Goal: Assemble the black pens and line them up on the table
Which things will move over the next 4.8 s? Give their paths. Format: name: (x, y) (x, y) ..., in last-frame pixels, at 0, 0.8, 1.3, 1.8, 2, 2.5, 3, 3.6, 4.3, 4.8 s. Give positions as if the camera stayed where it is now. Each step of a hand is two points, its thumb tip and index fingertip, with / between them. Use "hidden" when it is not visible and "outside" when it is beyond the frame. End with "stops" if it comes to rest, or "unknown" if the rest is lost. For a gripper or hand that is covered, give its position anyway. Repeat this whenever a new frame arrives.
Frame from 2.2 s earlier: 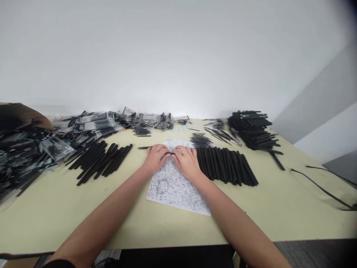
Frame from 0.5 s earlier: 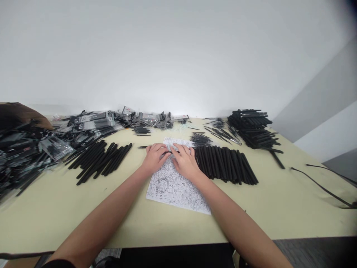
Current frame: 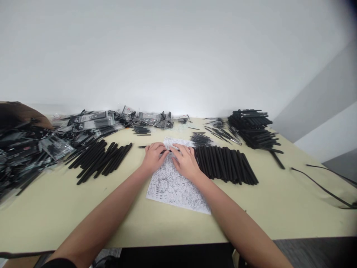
black pen barrel: (175, 152) (174, 152) (175, 156) (176, 155) (179, 154) (182, 153) (186, 151) (188, 148) (177, 167) (177, 167)
black pen front section: (163, 152) (162, 151) (165, 154) (164, 155) (161, 153) (157, 147) (155, 147) (152, 146) (158, 148) (160, 149)
thin pen refill: hidden hidden hidden hidden (170, 153) (168, 150) (167, 148) (163, 143) (169, 148) (175, 144)
left hand: (168, 151)/(167, 152) (167, 150)/(166, 151) (171, 156)/(172, 153) (169, 153)/(168, 157) (167, 150)/(166, 154) (159, 146)/(160, 150) (164, 146)/(157, 150) (159, 142)/(154, 149) (164, 148)/(159, 153) (167, 149)/(161, 153)
right hand: (174, 157)/(169, 148) (173, 159)/(168, 150) (173, 158)/(171, 154) (174, 158)/(172, 156) (173, 156)/(173, 154) (175, 153)/(176, 153) (176, 150)/(181, 145) (184, 148)/(186, 140) (175, 160)/(165, 147) (174, 156)/(173, 140)

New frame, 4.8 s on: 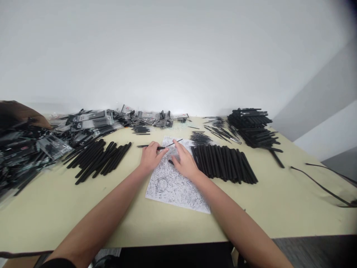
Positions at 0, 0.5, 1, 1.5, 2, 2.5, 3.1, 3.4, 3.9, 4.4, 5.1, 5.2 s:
black pen barrel: (176, 166) (176, 166) (176, 166) (177, 163) (181, 152) (180, 152) (180, 154) (185, 150) stops
thin pen refill: (174, 143) (195, 138) hidden hidden hidden hidden hidden hidden hidden hidden hidden hidden
thin pen refill: (144, 147) (144, 147) (144, 147) (144, 147) (143, 147) (153, 150) (162, 152) (171, 145) (169, 145) (170, 148) (172, 151) (172, 151)
left hand: (167, 148)/(160, 152) (167, 149)/(160, 152) (164, 149)/(160, 150) (152, 149)/(156, 149) (156, 151)/(161, 150) (160, 154)/(166, 154) (166, 149)/(159, 146) (157, 144)/(156, 146) (158, 147)/(158, 148) (160, 148)/(158, 150) (166, 152)/(165, 151) (167, 151)/(165, 150)
right hand: (173, 155)/(172, 139) (193, 140)/(204, 130) (192, 139)/(198, 133) (172, 162)/(174, 162) (177, 153)/(176, 151) (176, 154)/(174, 152) (173, 153)/(177, 154) (180, 148)/(182, 150) (179, 149)/(181, 150) (178, 149)/(181, 150) (175, 152)/(178, 151) (175, 151)/(178, 151)

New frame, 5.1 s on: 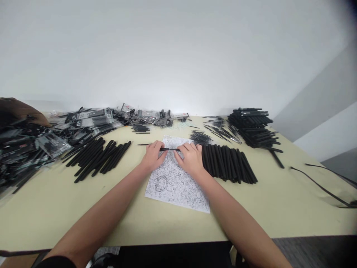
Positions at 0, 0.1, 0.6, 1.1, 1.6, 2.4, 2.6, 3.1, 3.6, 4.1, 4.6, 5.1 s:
black pen barrel: (183, 150) (182, 150) (182, 150) (178, 151) stops

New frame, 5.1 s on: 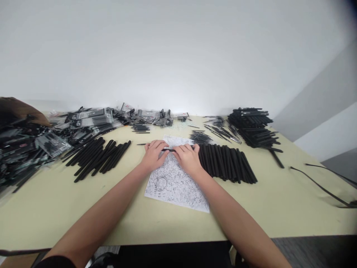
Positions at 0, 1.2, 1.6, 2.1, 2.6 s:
black pen barrel: (175, 151) (176, 152) (174, 151) (173, 149) (219, 143)
black pen front section: (165, 150) (166, 150) (166, 150) (165, 145) (217, 137)
right hand: (173, 152)/(174, 150) (172, 153)/(174, 151) (173, 153)/(174, 152) (174, 151)/(175, 151) (222, 149)/(220, 153)

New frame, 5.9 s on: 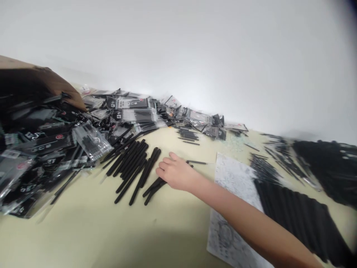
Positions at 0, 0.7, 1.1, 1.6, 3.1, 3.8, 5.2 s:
bunch of black pens: (159, 184) (274, 188) (258, 204) (272, 210) (264, 206) stops
bunch of thin pen refills: (188, 136) (188, 136) (188, 136) (188, 136) (201, 136) (199, 139) (240, 163)
right hand: (163, 173)/(162, 175) (250, 178)/(246, 178) (240, 187)/(238, 185) (257, 174)/(250, 170) (276, 146)/(267, 141) (303, 150)/(288, 142) (297, 150)/(282, 143)

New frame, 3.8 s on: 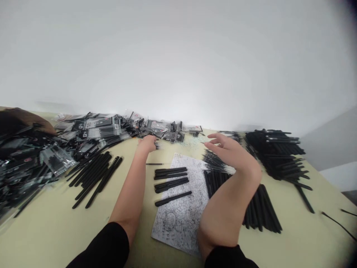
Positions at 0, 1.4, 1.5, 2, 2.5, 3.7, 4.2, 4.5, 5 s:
bunch of thin pen refills: (151, 146) (147, 158) stops
pair of black pens: (171, 171) (174, 174) (175, 175) (175, 173) (175, 157) (184, 141) (186, 123) (173, 125) (163, 126)
left hand: (154, 149)/(157, 142) (180, 177)/(183, 168) (182, 178)/(185, 170) (183, 176)/(186, 171) (184, 153)/(187, 135) (178, 152)/(175, 153) (172, 110)/(170, 120) (157, 102)/(156, 113) (159, 107)/(157, 117)
right hand: (206, 143)/(206, 138) (202, 143)/(203, 139) (201, 144)/(204, 139) (201, 144)/(203, 139) (190, 146)/(189, 149) (201, 130)/(200, 133) (210, 119)/(207, 127) (195, 125)/(200, 140) (193, 127)/(198, 142)

